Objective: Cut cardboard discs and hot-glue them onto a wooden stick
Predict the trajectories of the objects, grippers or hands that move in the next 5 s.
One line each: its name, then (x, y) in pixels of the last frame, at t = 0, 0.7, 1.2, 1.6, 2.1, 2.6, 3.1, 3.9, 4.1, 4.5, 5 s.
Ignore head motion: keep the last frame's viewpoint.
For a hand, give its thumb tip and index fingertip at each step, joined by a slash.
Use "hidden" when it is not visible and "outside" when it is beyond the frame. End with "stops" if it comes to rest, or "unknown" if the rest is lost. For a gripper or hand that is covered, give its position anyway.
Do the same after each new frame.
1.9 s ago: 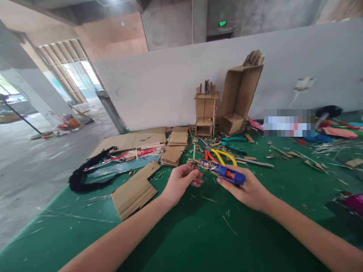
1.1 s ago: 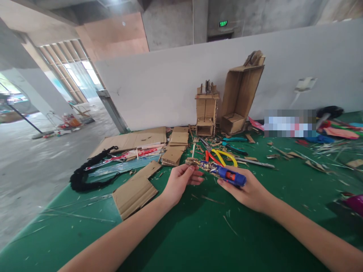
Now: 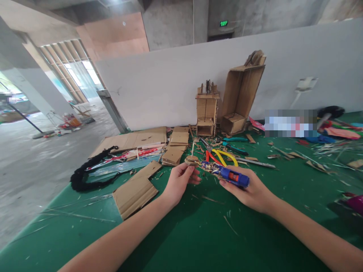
blue hot glue gun: (232, 176) (234, 172) (229, 177) (231, 177) (232, 174) (229, 177) (230, 174) (241, 158) (234, 160) (232, 158) (243, 153)
cardboard discs on a wooden stick: (192, 160) (191, 159) (193, 161) (192, 160) (191, 159) (191, 161) (191, 159) (193, 159) (202, 159) (216, 153) (224, 149)
left hand: (195, 165)/(197, 170) (195, 164)/(198, 168) (198, 166)/(200, 171) (197, 166)/(199, 171) (195, 164)/(198, 168) (196, 164)/(198, 170) (194, 164)/(199, 168) (198, 165)/(199, 168) (207, 166)/(207, 169) (219, 160)/(215, 167) (179, 154)/(182, 152)
right hand: (220, 182)/(222, 182) (222, 179)/(227, 184) (219, 183)/(219, 180) (220, 182)/(222, 182) (221, 180)/(224, 181) (219, 182)/(220, 179) (221, 180)/(221, 178) (225, 161)/(227, 172) (218, 166)/(217, 165) (217, 164)/(217, 156) (225, 158)/(227, 153)

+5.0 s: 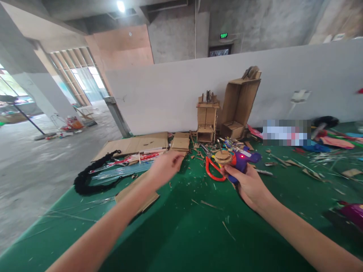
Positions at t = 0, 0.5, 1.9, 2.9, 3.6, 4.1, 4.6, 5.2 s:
blue hot glue gun: (240, 160) (237, 164) (235, 164) (232, 153) (226, 153) (220, 156) (218, 157) (224, 155)
cardboard discs on a wooden stick: (223, 156) (217, 164) hidden hidden hidden hidden hidden hidden
long translucent glue stick: hidden hidden (176, 143) (235, 213) (238, 216) (234, 221) (229, 223) (237, 222)
left hand: (180, 159)/(184, 158) (155, 155)/(155, 156) (169, 154)/(172, 152) (243, 181)/(243, 186) (233, 176)/(238, 183) (224, 169)/(231, 178) (220, 166)/(228, 175) (230, 181)/(234, 188)
right hand: (224, 165)/(226, 160) (220, 169)/(222, 166) (222, 171)/(221, 172) (230, 159)/(228, 158) (231, 160)/(227, 151) (229, 162)/(224, 151) (226, 163)/(222, 154) (233, 162)/(227, 151)

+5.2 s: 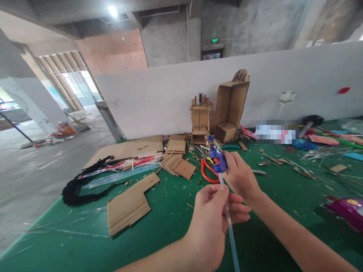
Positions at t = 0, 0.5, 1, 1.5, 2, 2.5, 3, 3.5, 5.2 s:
blue hot glue gun: (217, 157) (216, 158) (213, 160) (232, 154) (223, 163) (219, 164) (231, 171) (221, 179) (219, 181)
cardboard discs on a wooden stick: hidden hidden hidden hidden (206, 158) (202, 160) (185, 161) (186, 164) (186, 164)
long translucent glue stick: (230, 227) (223, 224) (223, 225) (282, 204) (293, 196) (290, 195) (297, 202) (288, 217) (285, 223)
left hand: (222, 184)/(227, 191) (226, 183)/(224, 188) (217, 178)/(221, 183) (213, 176)/(210, 180) (209, 171)/(205, 168) (209, 166)/(209, 165) (191, 166)/(189, 171) (191, 170)/(188, 175) (192, 171)/(191, 175)
right hand: (226, 163)/(219, 153) (225, 164)/(218, 152) (223, 166)/(215, 153) (220, 161)/(223, 160) (212, 166)/(215, 162) (208, 168)/(208, 166) (214, 171)/(216, 174) (205, 181)/(210, 192) (203, 185)/(212, 192)

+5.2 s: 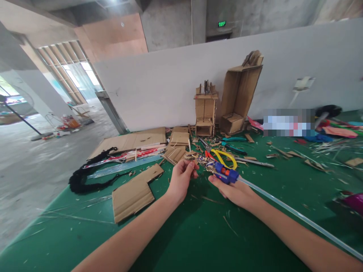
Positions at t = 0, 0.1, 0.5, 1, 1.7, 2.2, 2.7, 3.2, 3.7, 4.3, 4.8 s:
long translucent glue stick: (298, 217) (298, 216) (297, 213) (298, 211) (296, 209) (295, 208) (297, 209) stops

